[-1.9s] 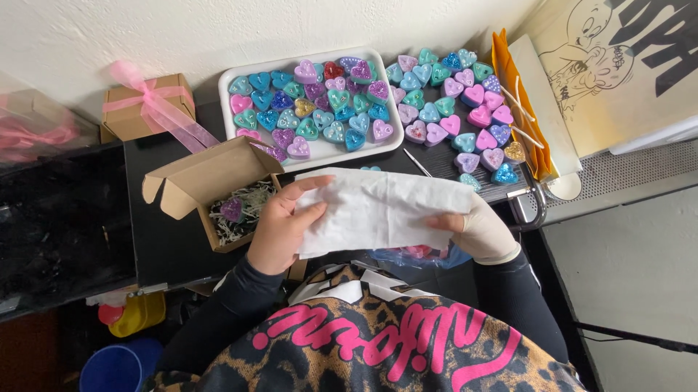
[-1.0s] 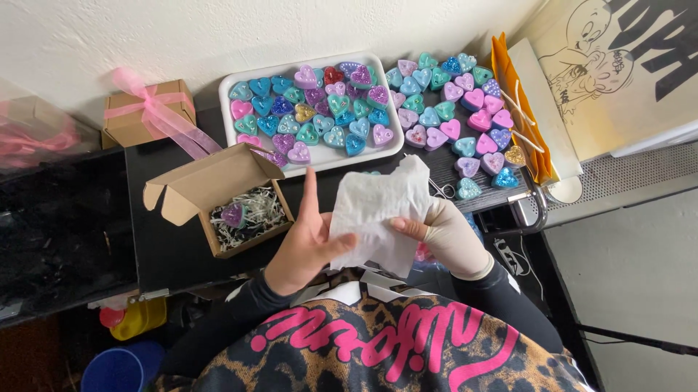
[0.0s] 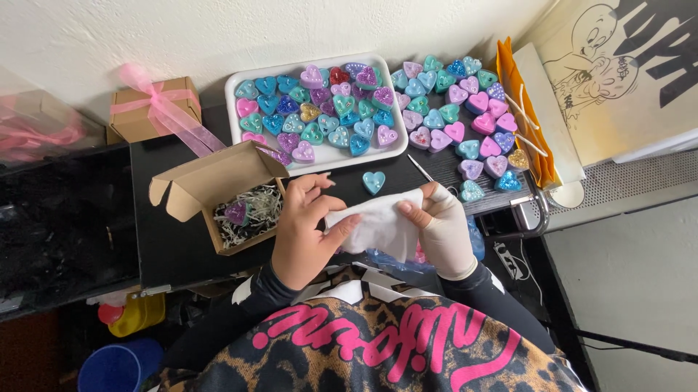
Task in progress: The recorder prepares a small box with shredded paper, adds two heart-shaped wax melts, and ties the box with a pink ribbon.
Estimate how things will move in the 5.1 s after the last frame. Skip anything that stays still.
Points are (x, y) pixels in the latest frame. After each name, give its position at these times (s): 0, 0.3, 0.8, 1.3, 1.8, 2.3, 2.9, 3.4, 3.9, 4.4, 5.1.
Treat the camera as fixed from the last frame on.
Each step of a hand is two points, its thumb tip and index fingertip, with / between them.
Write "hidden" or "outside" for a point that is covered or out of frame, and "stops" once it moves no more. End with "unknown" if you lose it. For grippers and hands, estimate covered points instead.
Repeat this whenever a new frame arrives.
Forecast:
white cloth wipe: (378, 223) (370, 234) (386, 230) (391, 235) (391, 250) (387, 236) (434, 226) (421, 198) (370, 225) (417, 212) (394, 252)
light blue heart wax melt: (374, 182) (374, 182) (374, 182) (374, 182) (374, 182) (374, 182) (383, 171) (401, 205) (360, 223) (362, 237) (367, 247)
left hand: (356, 217)/(342, 204) (355, 210)/(342, 203) (364, 234)/(368, 215) (354, 244)/(349, 204) (342, 248)/(363, 242) (372, 237)/(367, 223) (386, 189)/(377, 162) (397, 230)/(392, 195) (364, 247)/(361, 211) (348, 253)/(369, 217) (385, 255)/(377, 228)
right hand: (402, 210)/(414, 204) (394, 228)/(380, 191) (404, 240)/(391, 215) (414, 237)/(409, 229) (436, 256)/(420, 251) (392, 261)/(398, 247) (429, 229)/(450, 211) (422, 204)/(422, 182) (382, 252)/(370, 245) (433, 216)/(425, 189) (396, 252)/(373, 233)

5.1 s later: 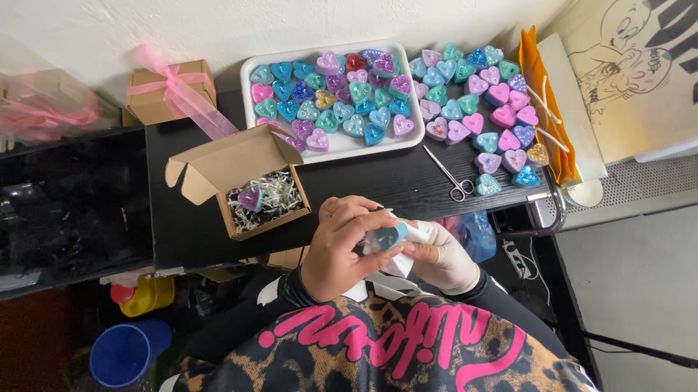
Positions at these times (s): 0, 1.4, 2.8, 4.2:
white cloth wipe: (406, 246) (426, 174) stops
light blue heart wax melt: (387, 236) (368, 204) (355, 183) (358, 191)
small brown cardboard box: (253, 192) (253, 192) (349, 176) (353, 176)
left hand: (397, 248)/(391, 220) (373, 223)/(368, 184) (339, 209)/(323, 170) (352, 226)/(325, 170)
right hand: (407, 246)/(384, 226) (371, 231)/(380, 188) (350, 193)/(363, 177) (353, 212)/(348, 180)

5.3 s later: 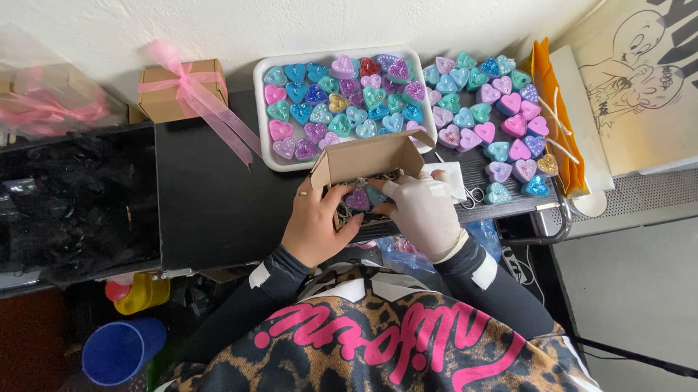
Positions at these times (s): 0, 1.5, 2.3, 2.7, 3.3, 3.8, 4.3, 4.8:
small brown cardboard box: (366, 181) (375, 196) (365, 206) (369, 210) (372, 212) (373, 213) (372, 213) (369, 218)
left hand: (358, 218)/(350, 186) (356, 221)/(348, 177) (342, 226)/(333, 183) (350, 225)/(325, 173) (351, 228)/(334, 185) (356, 233)/(331, 187) (353, 231)/(341, 200) (345, 235)/(341, 223)
right hand: (378, 210)/(374, 184) (387, 222)/(410, 163) (389, 231)/(395, 192) (423, 209)/(408, 171) (417, 195)/(398, 182) (418, 178)/(396, 179) (414, 216)/(398, 202) (383, 237)/(393, 220)

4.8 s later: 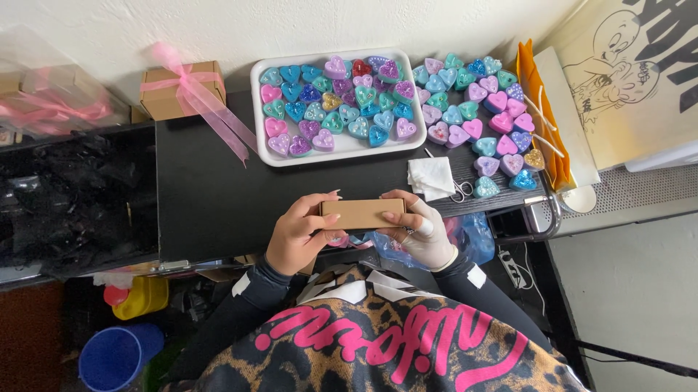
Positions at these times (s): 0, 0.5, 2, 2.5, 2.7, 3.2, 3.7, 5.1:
small brown cardboard box: (363, 213) (366, 218) (370, 190) (369, 188) (369, 188) (369, 188) (369, 188) (353, 189)
sheer pink ribbon: hidden hidden (434, 234) (454, 232) (470, 233) (462, 241) (452, 231) (333, 230)
left hand: (340, 231)/(336, 218) (350, 246)/(350, 222) (362, 221)/(357, 173) (362, 217)/(349, 165) (353, 197)/(347, 175) (458, 281)/(461, 247) (346, 247)/(341, 260) (301, 194)/(358, 199)
right hand: (378, 233)/(387, 216) (381, 255)/(389, 187) (434, 237)/(437, 230) (464, 234)/(470, 227) (488, 231)/(501, 223) (464, 265)/(477, 264) (565, 229)/(577, 217) (350, 230)/(378, 160)

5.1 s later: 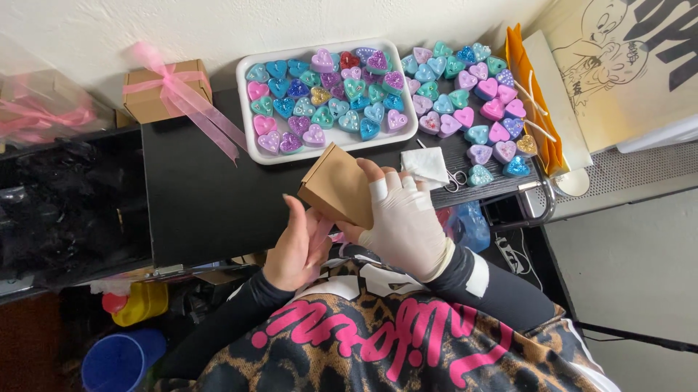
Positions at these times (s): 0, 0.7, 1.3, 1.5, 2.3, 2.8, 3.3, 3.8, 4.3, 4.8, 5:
small brown cardboard box: (339, 188) (353, 228) (352, 205) (352, 202) (350, 222) (351, 213) stops
sheer pink ribbon: (322, 231) (290, 285) (395, 240) (395, 246) (375, 202) (376, 210) (398, 198) (401, 197) (418, 195) (410, 201) (386, 201)
left hand: (286, 197)/(346, 198) (331, 225)/(345, 226) (340, 203)/(334, 196) (332, 206)/(310, 200) (375, 192)/(374, 177) (380, 242)/(353, 168) (380, 238)/(370, 177) (380, 236)/(380, 187) (380, 236)/(374, 188) stops
right hand: (338, 230)/(362, 158) (393, 212)/(347, 184) (358, 209)/(368, 158) (350, 214)/(369, 148) (360, 215)/(363, 207) (364, 198)/(352, 191) (403, 187)/(385, 177) (413, 183)/(406, 160) (458, 183)/(469, 132) (443, 199)/(433, 151) (383, 205)/(369, 156)

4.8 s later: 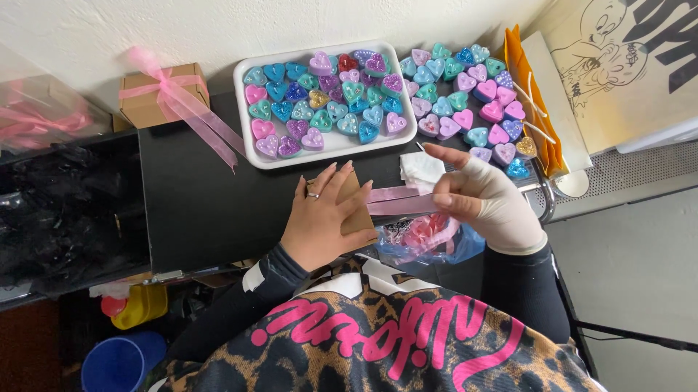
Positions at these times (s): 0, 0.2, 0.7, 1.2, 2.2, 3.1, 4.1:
small brown cardboard box: (345, 210) (344, 211) (339, 204) (350, 206) (351, 187) (357, 189) (386, 199)
sheer pink ribbon: (406, 201) (381, 201) (344, 251) (352, 227) (353, 196) (359, 198) (390, 209)
left hand: (375, 239)/(371, 190) (375, 239)/(370, 187) (369, 243)/(371, 182) (353, 201)/(344, 161) (335, 196)/(332, 185) (326, 194)/(317, 201) (323, 213)/(322, 210)
right hand: (438, 200)/(428, 152) (378, 206)/(364, 157) (330, 236)/(329, 226) (365, 191)/(358, 165) (385, 191)/(388, 177) (381, 195)/(399, 199) (416, 202)/(434, 206)

